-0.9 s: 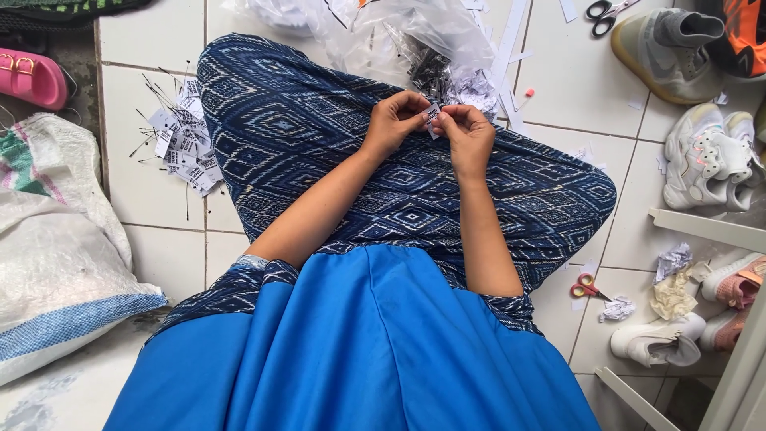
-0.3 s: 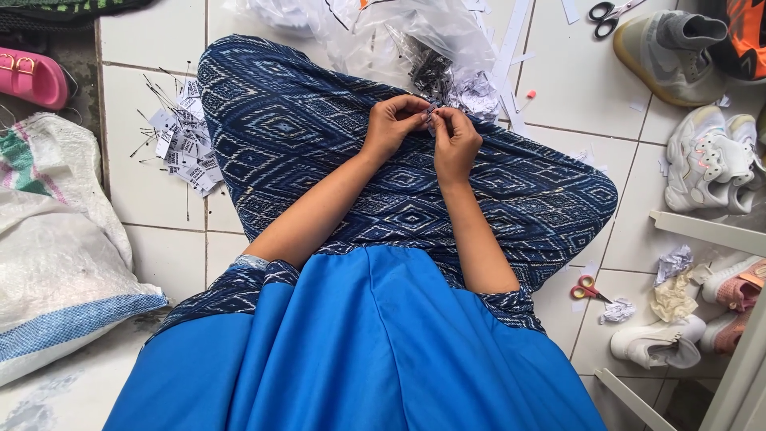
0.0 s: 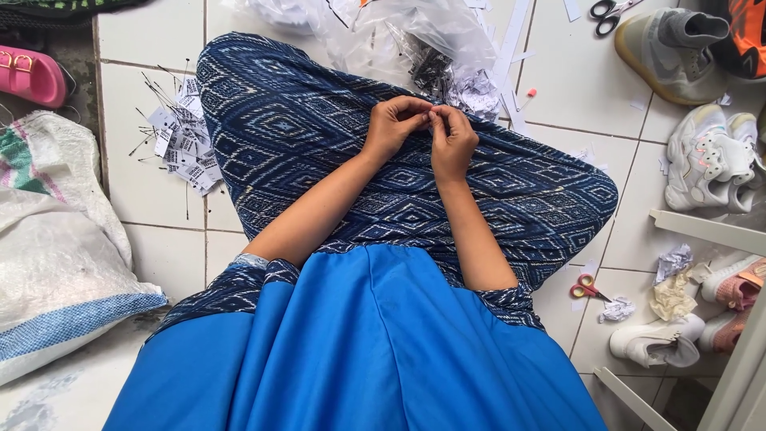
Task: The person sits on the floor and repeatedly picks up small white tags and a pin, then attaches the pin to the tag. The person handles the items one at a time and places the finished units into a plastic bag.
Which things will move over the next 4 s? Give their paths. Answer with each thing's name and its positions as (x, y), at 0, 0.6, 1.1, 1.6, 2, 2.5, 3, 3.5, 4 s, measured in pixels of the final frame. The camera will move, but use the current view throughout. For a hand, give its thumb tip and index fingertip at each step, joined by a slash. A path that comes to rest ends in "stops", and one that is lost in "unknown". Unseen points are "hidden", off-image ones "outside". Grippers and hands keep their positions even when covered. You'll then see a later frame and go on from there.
small white tag with black pin: (430, 114) (432, 111) (441, 132) (441, 120) (299, 137) (169, 152) hidden hidden hidden
translucent plastic bag with orange logo: (389, 36) (389, 36) (389, 36) (389, 36) (389, 36) (378, 14) (362, 17) (367, 15) (381, 30)
left hand: (429, 117)/(432, 105) (422, 111)/(433, 101) (426, 108)/(432, 98) (447, 128)/(450, 103) (344, 92)/(343, 82) (176, 154)/(167, 139) (211, 146)/(190, 119) (210, 120)/(188, 89) (302, 72)/(298, 47)
right hand: (436, 110)/(434, 111) (435, 107)/(437, 109) (449, 128)/(461, 108) (446, 124)/(450, 114) (387, 103)/(392, 75) (369, 49)/(372, 57) (341, 33)/(343, 44) (348, 33)/(347, 43) (406, 53)/(408, 56)

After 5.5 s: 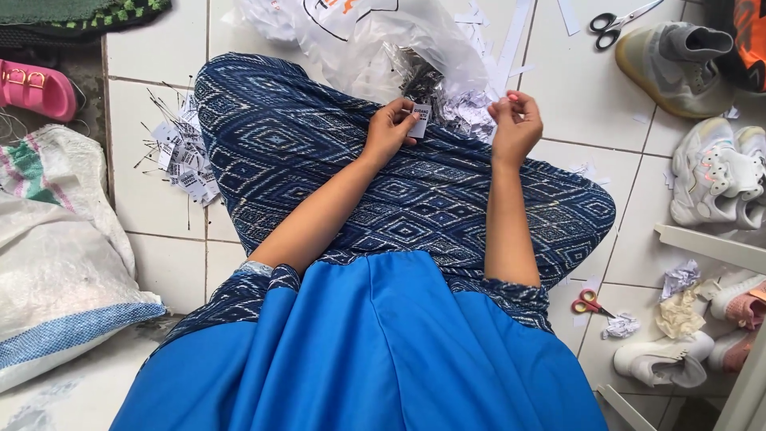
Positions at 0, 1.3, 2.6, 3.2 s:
small white printed tag: (419, 120) (420, 132) (422, 125) (422, 136)
left hand: (417, 115)/(418, 109) (419, 119)/(421, 116) stops
right hand: (501, 102)/(507, 96) (431, 127)/(428, 126) (428, 126)/(427, 123) (433, 132)/(428, 128)

